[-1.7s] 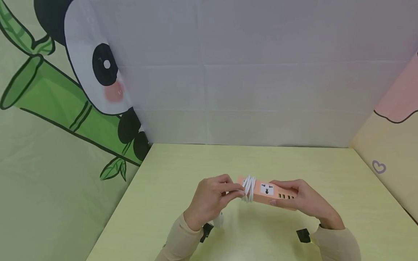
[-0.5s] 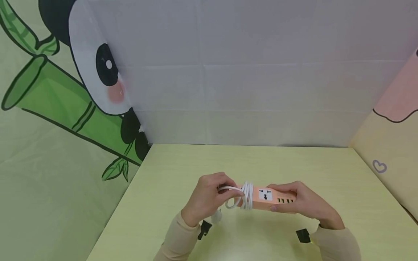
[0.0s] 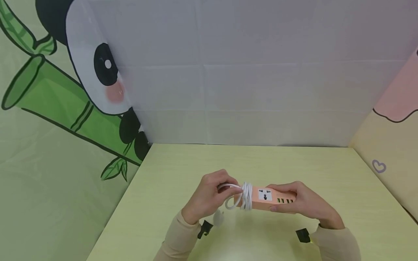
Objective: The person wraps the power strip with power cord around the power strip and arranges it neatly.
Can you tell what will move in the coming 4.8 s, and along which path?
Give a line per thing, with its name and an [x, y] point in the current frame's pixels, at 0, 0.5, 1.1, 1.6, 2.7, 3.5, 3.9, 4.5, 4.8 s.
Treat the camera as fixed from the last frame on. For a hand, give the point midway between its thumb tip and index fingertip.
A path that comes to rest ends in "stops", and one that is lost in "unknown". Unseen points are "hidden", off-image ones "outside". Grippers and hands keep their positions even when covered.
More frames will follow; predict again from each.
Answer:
peach power strip with white cord: [265, 198] [267, 199] [268, 202] [264, 198] [267, 205] [271, 218] [272, 213] [271, 215] [271, 218]
left hand: [234, 191] [236, 189] [236, 192] [230, 190] [234, 194] [238, 199] [238, 197] [237, 197] [237, 201]
right hand: [262, 196] [266, 197] [266, 200] [262, 197] [265, 203] [270, 215] [271, 209] [271, 212] [271, 215]

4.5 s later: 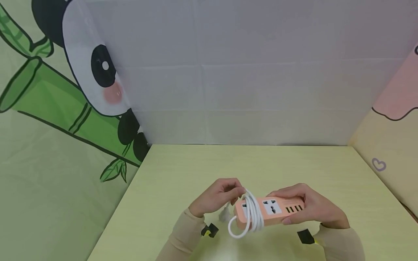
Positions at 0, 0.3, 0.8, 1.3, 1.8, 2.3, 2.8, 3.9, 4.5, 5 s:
peach power strip with white cord: [270, 210] [271, 214] [273, 211] [272, 204] [272, 202] [273, 198] [276, 191] [277, 183] [276, 177] [278, 173]
left hand: [237, 194] [236, 198] [239, 196] [239, 193] [238, 193] [241, 191] [244, 189] [247, 201] [248, 200] [252, 199]
right hand: [270, 207] [271, 210] [273, 208] [271, 201] [271, 199] [273, 195] [276, 188] [276, 180] [274, 175] [277, 171]

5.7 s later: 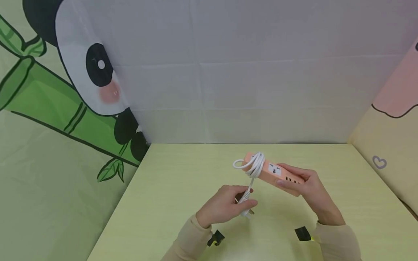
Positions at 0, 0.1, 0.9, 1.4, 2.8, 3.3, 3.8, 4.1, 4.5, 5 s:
peach power strip with white cord: [273, 173] [273, 173] [264, 179] [257, 171] [258, 175] [262, 171] [262, 178] [259, 182] [253, 188] [251, 194]
left hand: [249, 202] [249, 203] [241, 201] [235, 181] [239, 188] [247, 178] [250, 180] [245, 181] [237, 184] [237, 192]
right hand: [272, 171] [272, 171] [263, 176] [255, 170] [256, 174] [260, 170] [257, 179] [253, 183] [250, 189] [247, 195]

